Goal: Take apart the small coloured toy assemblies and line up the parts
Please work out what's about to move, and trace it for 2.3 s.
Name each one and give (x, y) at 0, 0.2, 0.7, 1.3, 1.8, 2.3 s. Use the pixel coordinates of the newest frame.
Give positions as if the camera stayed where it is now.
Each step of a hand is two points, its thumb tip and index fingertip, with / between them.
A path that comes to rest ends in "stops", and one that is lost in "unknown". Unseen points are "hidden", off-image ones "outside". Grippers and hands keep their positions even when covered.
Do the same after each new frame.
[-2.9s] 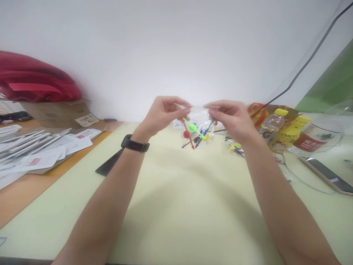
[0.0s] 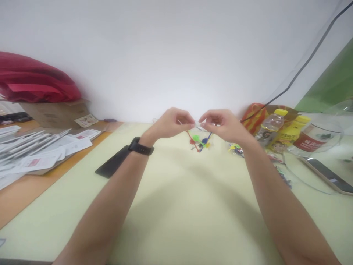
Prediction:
clear plastic bag: (200, 138) (209, 146) (216, 160) (224, 163) hidden hidden
red toy stick with disc: (192, 141) (204, 149) hidden hidden hidden hidden
green toy stick with disc: (196, 138) (206, 146) hidden hidden hidden hidden
blue toy stick: (206, 140) (212, 147) hidden hidden hidden hidden
blue toy disc: (205, 141) (212, 148) hidden hidden hidden hidden
yellow toy stick with disc: (207, 145) (216, 152) (221, 162) (227, 165) hidden hidden
black toy stick with disc: (200, 146) (212, 154) hidden hidden hidden hidden
left hand: (197, 127)/(197, 127) (197, 124)/(198, 125) (200, 123)/(199, 125) (209, 104)/(214, 123) (211, 115)/(211, 140) (202, 111)/(202, 137)
right hand: (203, 126)/(201, 126) (207, 135)/(201, 136) (206, 163)/(205, 162) (190, 131)/(204, 145) (209, 113)/(213, 152) (209, 109)/(206, 142)

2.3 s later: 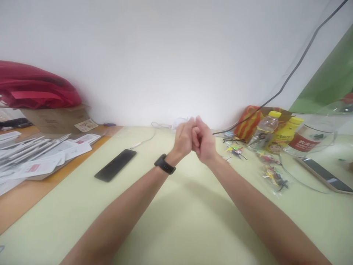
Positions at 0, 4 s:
left hand: (195, 116)/(196, 140) (216, 130)/(220, 136)
right hand: (200, 114)/(199, 144) (174, 133)/(167, 130)

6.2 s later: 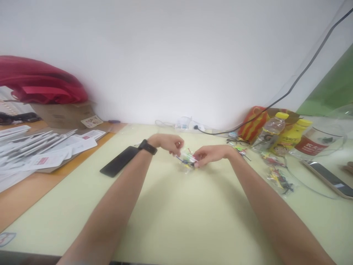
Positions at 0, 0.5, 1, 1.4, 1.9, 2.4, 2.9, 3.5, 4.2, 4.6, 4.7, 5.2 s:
clear plastic bag: (188, 160) (188, 151) (192, 148) (189, 148) (184, 152) (183, 148) (184, 141) (193, 127) (193, 133) hidden hidden hidden
red toy stick with disc: hidden (191, 148) (188, 150) (185, 151) (181, 153) (179, 148) (160, 159) stops
green toy stick with disc: (188, 158) (186, 150) (182, 153) (179, 156) (175, 159) (172, 155) (165, 157) stops
yellow toy stick with disc: (203, 163) (201, 158) (199, 151) (195, 151) (190, 151) (186, 151) (184, 148) (189, 167) stops
black toy stick with disc: hidden (190, 156) (193, 152) (190, 152) (185, 153) (181, 153) (177, 154) (185, 170) stops
white toy stick with disc: hidden (187, 152) (186, 154) (185, 155) (183, 157) (178, 157) (173, 158) (175, 166) stops
left hand: (180, 158)/(180, 151) (181, 159)/(180, 153) (192, 153)/(187, 152) (193, 150)/(184, 151) (189, 150)/(185, 153) (187, 143)/(186, 144) (187, 140)/(189, 138) (184, 136)/(186, 131) (172, 138)/(172, 137) (172, 158)/(174, 153) (173, 159)/(175, 155) (173, 160)/(175, 156)
right hand: (197, 170)/(199, 168) (197, 155)/(199, 154) (195, 141)/(196, 139) (190, 140)/(189, 136) (191, 148)/(189, 146) (190, 153)/(189, 149) (190, 145)/(187, 137) (205, 124)/(203, 124) (208, 129)/(206, 126) (195, 143)/(194, 142) (193, 150)/(189, 147) (189, 152)/(186, 143)

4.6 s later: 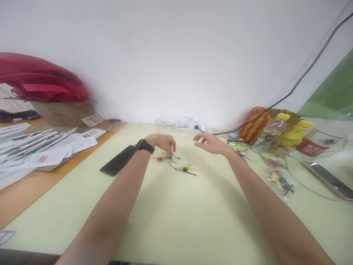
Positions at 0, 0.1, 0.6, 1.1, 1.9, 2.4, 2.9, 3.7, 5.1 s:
green toy stick with disc: (165, 155) (165, 155) (166, 157) (166, 158) (166, 153) (165, 149) (183, 138) (185, 140) (190, 142)
blue toy stick: (175, 157) (175, 157) (173, 156) (174, 156) (169, 149) (169, 150) (169, 150) (169, 150) (179, 145)
blue toy disc: (172, 157) (172, 157) (173, 156) (174, 157) (170, 149) (170, 148) (169, 148) (169, 148) (179, 145)
left hand: (172, 158)/(174, 153) (173, 158)/(175, 155) (173, 160)/(175, 156) (169, 161)/(173, 157) (165, 155)/(163, 151) (176, 153)/(170, 149) (186, 147)/(181, 140) (186, 146)/(182, 142) (185, 141)/(182, 144)
right hand: (195, 143)/(194, 142) (193, 150)/(189, 147) (189, 152)/(186, 143) (195, 152)/(195, 151) (183, 168)/(176, 161) (180, 152)/(180, 155) (186, 142)/(184, 141) (190, 145)/(188, 140) (183, 145)/(186, 146)

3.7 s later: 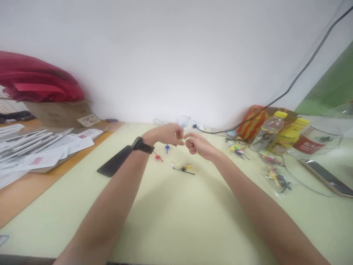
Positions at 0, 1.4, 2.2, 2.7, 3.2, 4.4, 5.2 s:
green toy stick with disc: (183, 139) (188, 141) (192, 136) (192, 135) (193, 134) hidden hidden
blue toy stick: (167, 149) (177, 144) (183, 138) (183, 138) (188, 138) (192, 134) (193, 133)
blue toy disc: (167, 147) (177, 144) (183, 128) (182, 127) (188, 134) (192, 134) (192, 134)
left hand: (184, 146)/(180, 141) (184, 140)/(180, 143) (187, 134)/(179, 141) (190, 131)/(185, 141) (195, 128)/(189, 141) stops
right hand: (188, 144)/(186, 139) (181, 144)/(184, 145) (181, 138)/(188, 138) (184, 135)/(188, 134) (186, 136)/(188, 135) (191, 128)/(192, 133) (190, 132)/(193, 133)

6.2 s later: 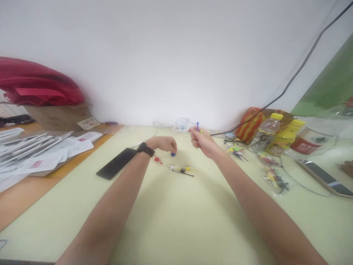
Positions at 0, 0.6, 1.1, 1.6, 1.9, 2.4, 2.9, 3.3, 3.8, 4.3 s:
green toy stick with disc: hidden hidden (172, 163) (172, 163) (174, 160) (177, 156) (176, 158) (175, 158) hidden hidden
blue toy stick: (197, 127) (187, 150) (184, 157) stops
blue toy disc: (173, 154) (158, 158) (158, 158) (158, 158) (158, 158) (157, 159) (169, 152) (169, 152) (171, 156) (171, 156)
left hand: (175, 154)/(175, 154) (170, 154)/(170, 154) (164, 160)/(164, 155) (160, 160)/(164, 156) (164, 158)/(170, 155) (162, 163)/(163, 157) (168, 153)/(173, 153) (169, 153)/(174, 152) (171, 154)/(177, 151) (172, 149)/(175, 148)
right hand: (189, 127)/(192, 132) (190, 157)/(188, 153) (184, 156)/(183, 155) (177, 163)/(169, 162) (180, 163)/(177, 164) (182, 156)/(179, 157) (183, 160)/(181, 160) (182, 164)/(183, 164) (173, 167)/(176, 168) (176, 166)/(176, 167)

